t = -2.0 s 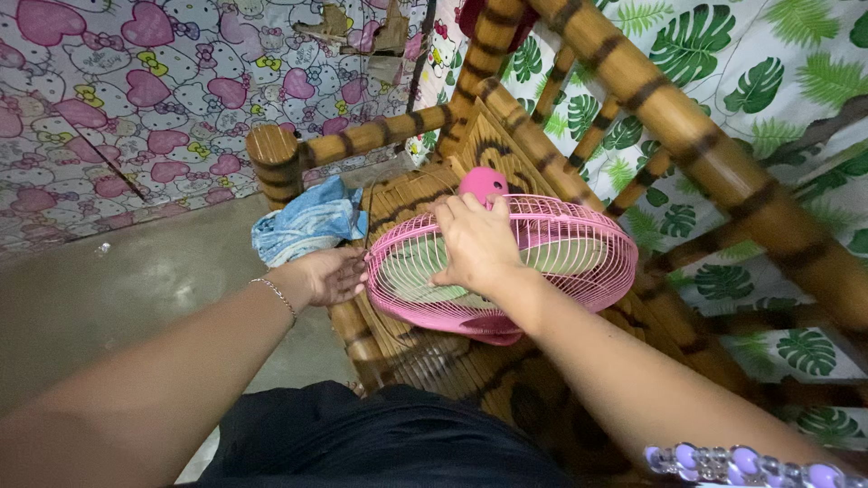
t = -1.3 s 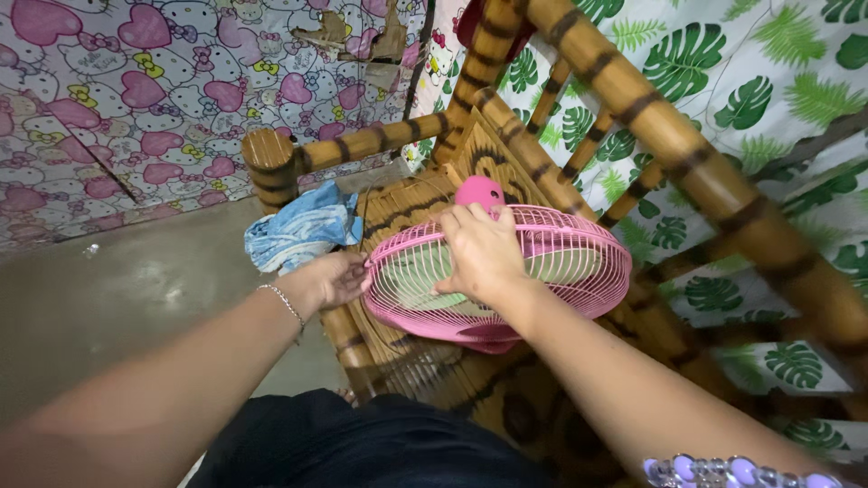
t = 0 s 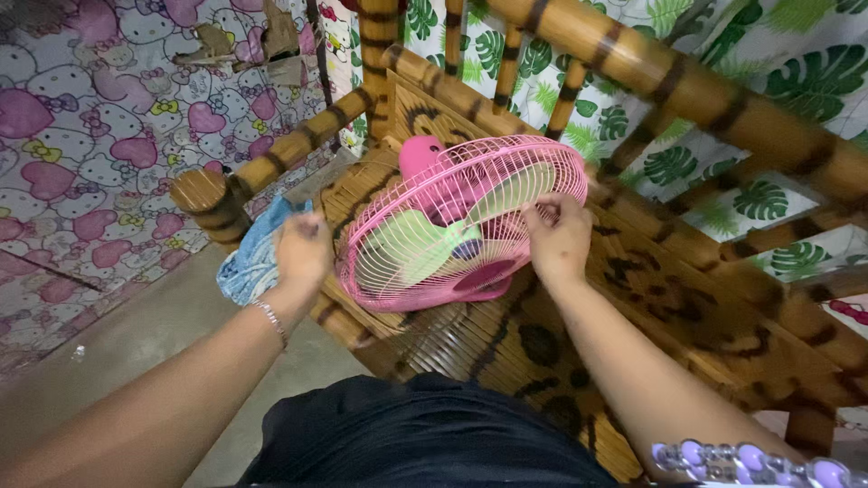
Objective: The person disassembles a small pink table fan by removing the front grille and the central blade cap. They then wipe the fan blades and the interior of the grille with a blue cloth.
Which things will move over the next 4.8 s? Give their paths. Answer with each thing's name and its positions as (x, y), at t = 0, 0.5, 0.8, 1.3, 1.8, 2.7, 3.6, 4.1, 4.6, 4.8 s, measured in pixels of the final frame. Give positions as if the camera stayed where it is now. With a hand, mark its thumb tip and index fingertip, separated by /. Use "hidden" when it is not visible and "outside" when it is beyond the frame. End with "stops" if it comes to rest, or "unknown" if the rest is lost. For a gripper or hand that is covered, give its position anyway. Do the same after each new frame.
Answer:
pink table fan with green blades: (458, 220) (457, 223) (467, 229) (478, 215) (500, 217) (481, 218) (452, 199) (459, 200) (457, 218) (443, 221)
pink front fan grille: (469, 244) (467, 248) (478, 253) (483, 239) (495, 237) (472, 236) (445, 220) (453, 225) (455, 246) (439, 244)
left hand: (321, 222)/(314, 223) (454, 158)/(461, 152) (461, 174)/(460, 163) (528, 176)/(518, 137) (500, 181)/(521, 167) (484, 145)/(474, 143) (295, 192)/(300, 190) (337, 199)/(336, 184) (329, 199)/(333, 190) (330, 205)/(327, 194)
right hand: (528, 213)/(544, 204) (527, 205)/(547, 189) (528, 207)/(552, 197) (521, 213)/(537, 197) (608, 265)/(595, 262) (586, 270)/(583, 266) (567, 229)/(570, 228) (421, 149)/(420, 119) (354, 131)/(350, 133) (334, 176)/(338, 172)

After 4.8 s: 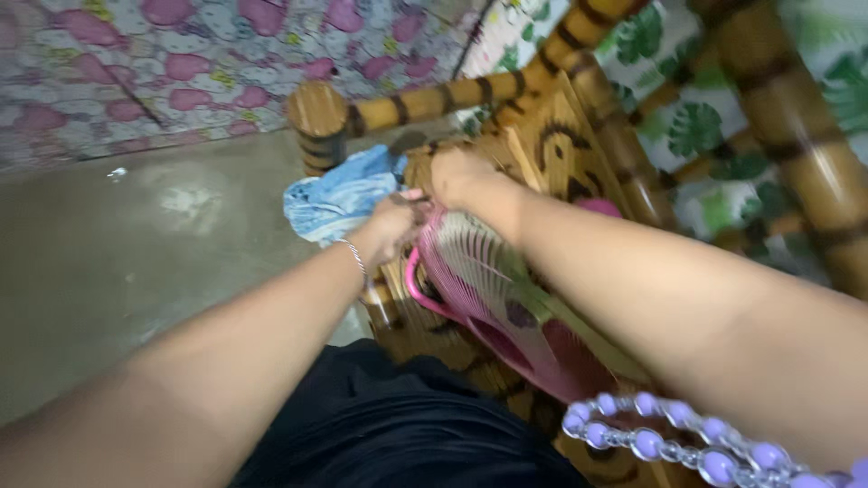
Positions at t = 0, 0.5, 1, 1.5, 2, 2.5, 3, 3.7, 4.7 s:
pink table fan with green blades: (522, 291) (519, 297) (519, 302) (521, 300) (534, 310) (531, 270) (532, 245) (574, 213) (594, 189)
pink front fan grille: (505, 312) (494, 312) (501, 317) (493, 331) (518, 334) (515, 301) (516, 270) (567, 231) (592, 213)
left hand: (420, 207)/(423, 191) (425, 215)/(427, 206) (419, 214)/(418, 236) (414, 215)/(420, 248) (414, 234)/(419, 248) (423, 233)/(459, 258) (439, 210)/(454, 231) (442, 206)/(442, 209) (534, 224)/(546, 146)
right hand: (441, 189)/(447, 183) (431, 202)/(437, 199) (428, 204)/(437, 197) (421, 210)/(425, 206) (418, 226)/(427, 220) (575, 317)/(628, 237) (585, 264)/(642, 206) (686, 165)/(689, 145) (684, 184)/(732, 149)

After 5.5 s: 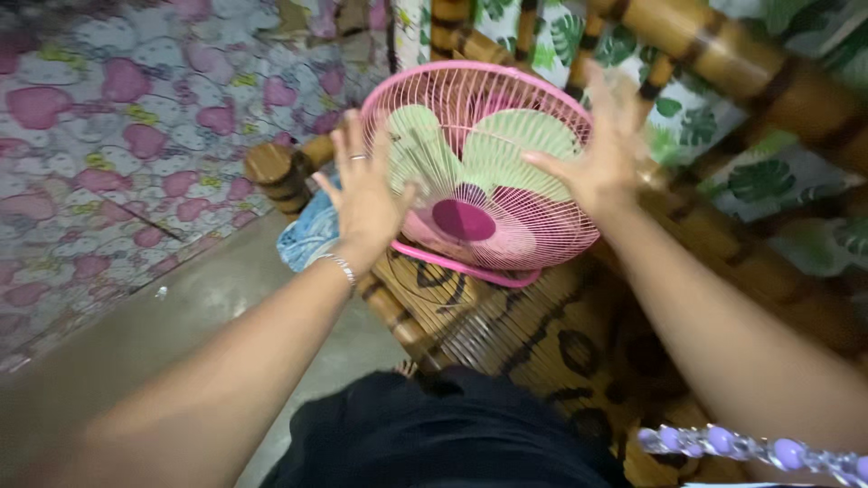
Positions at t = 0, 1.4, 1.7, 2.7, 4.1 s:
pink front fan grille: (471, 187) (471, 187) (471, 187) (471, 187) (442, 196)
left hand: (412, 187)/(381, 120) (383, 288)/(351, 201) (385, 308)/(348, 218) (355, 259)/(304, 217) (398, 172)/(364, 122)
right hand: (528, 163)/(607, 68) (553, 364)/(593, 291) (520, 385)/(547, 310) (488, 227)/(497, 215) (360, 138)/(365, 138)

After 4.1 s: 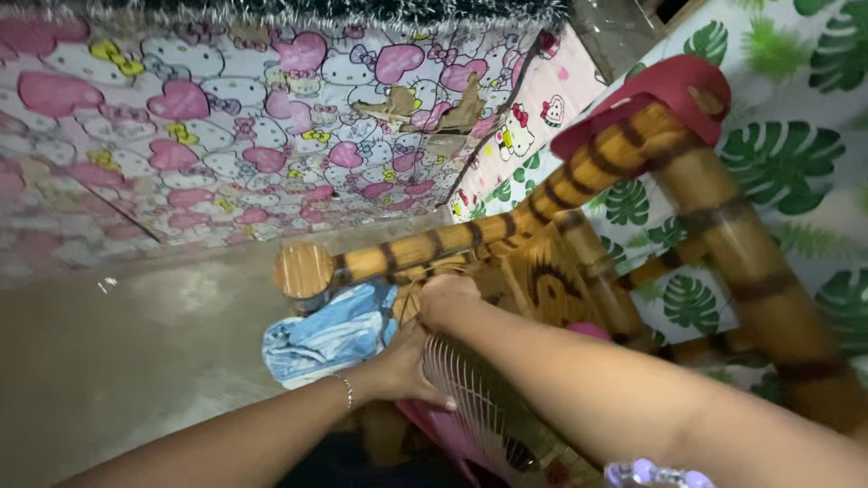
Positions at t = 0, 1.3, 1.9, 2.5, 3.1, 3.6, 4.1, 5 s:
pink table fan with green blades: (522, 413) (524, 398) (559, 407) (553, 427) (504, 434) (490, 423) (490, 423) (479, 421)
pink front fan grille: (481, 427) (499, 417) (540, 434) (533, 458) (486, 471) (473, 461) (469, 460) (462, 455)
left hand: (450, 407)/(445, 310) (455, 408)/(433, 314) (488, 343)/(466, 294) (495, 369)/(487, 347) (441, 394)/(419, 361) outside outside outside
right hand: (431, 310)/(436, 304) (433, 300)/(450, 301) outside outside outside outside outside outside

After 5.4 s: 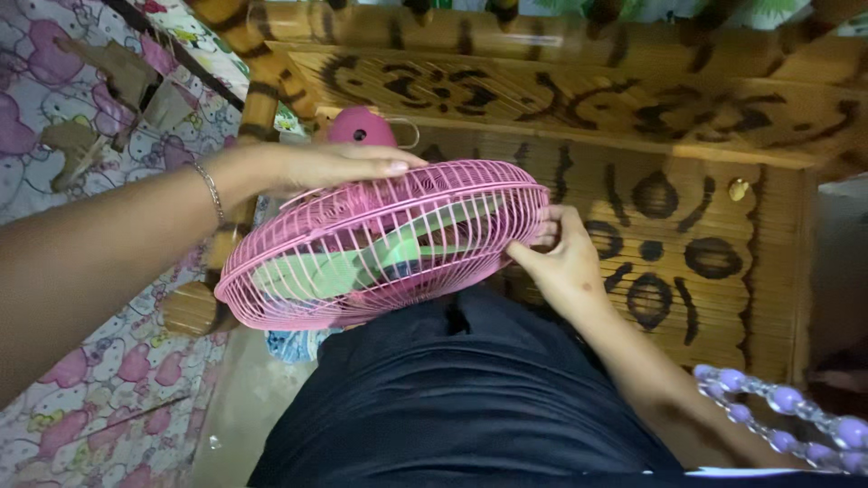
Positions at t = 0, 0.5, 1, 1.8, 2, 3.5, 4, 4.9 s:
pink table fan with green blades: (382, 233) (399, 236) (404, 241) (403, 232) (404, 235) (413, 233) (408, 215) (420, 219)
pink front fan grille: (393, 263) (411, 265) (412, 270) (409, 263) (409, 266) (414, 262) (420, 287) (436, 307)
left hand: (409, 168)/(427, 161) (419, 194)/(431, 170) (432, 206)/(443, 193) (476, 184)/(439, 188) (477, 183)/(438, 191) (471, 169)/(428, 186) (471, 106)/(428, 135) (465, 167)/(471, 124)
right hand: (510, 243)/(535, 215) (535, 242)/(559, 212) (562, 240)/(576, 234) (492, 251)/(500, 206) (500, 242)/(509, 217) (488, 241)/(499, 231) (508, 261)/(518, 248) (500, 287)/(510, 275)

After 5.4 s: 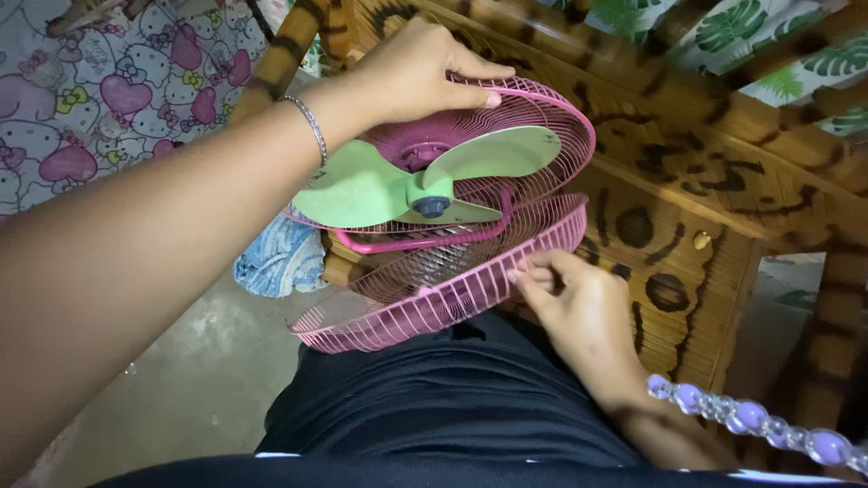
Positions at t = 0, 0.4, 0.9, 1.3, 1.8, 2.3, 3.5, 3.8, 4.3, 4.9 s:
pink table fan with green blades: (429, 174) (424, 178) (433, 178) (448, 192) (462, 206) (462, 206) (462, 206) (440, 164) (424, 87) (415, 90)
pink front fan grille: (441, 287) (461, 228) (563, 251) (593, 257) (609, 271) stops
left hand: (496, 107)/(509, 74) (486, 120)/(500, 100) (506, 82)/(516, 59) (513, 86)/(519, 51) (190, 68)/(195, 59) (184, 211)/(248, 162) (251, 233)/(256, 225) (280, 240)/(289, 239) (316, 253)/(317, 259) (358, 237)/(351, 227)
right hand: (515, 275)/(525, 262) (567, 199)/(557, 198) (638, 276)/(644, 262) (695, 295)/(710, 281) (667, 289)/(684, 269) (713, 180)/(675, 163) (549, 64)/(567, 32) (453, 39)/(458, 20) outside outside

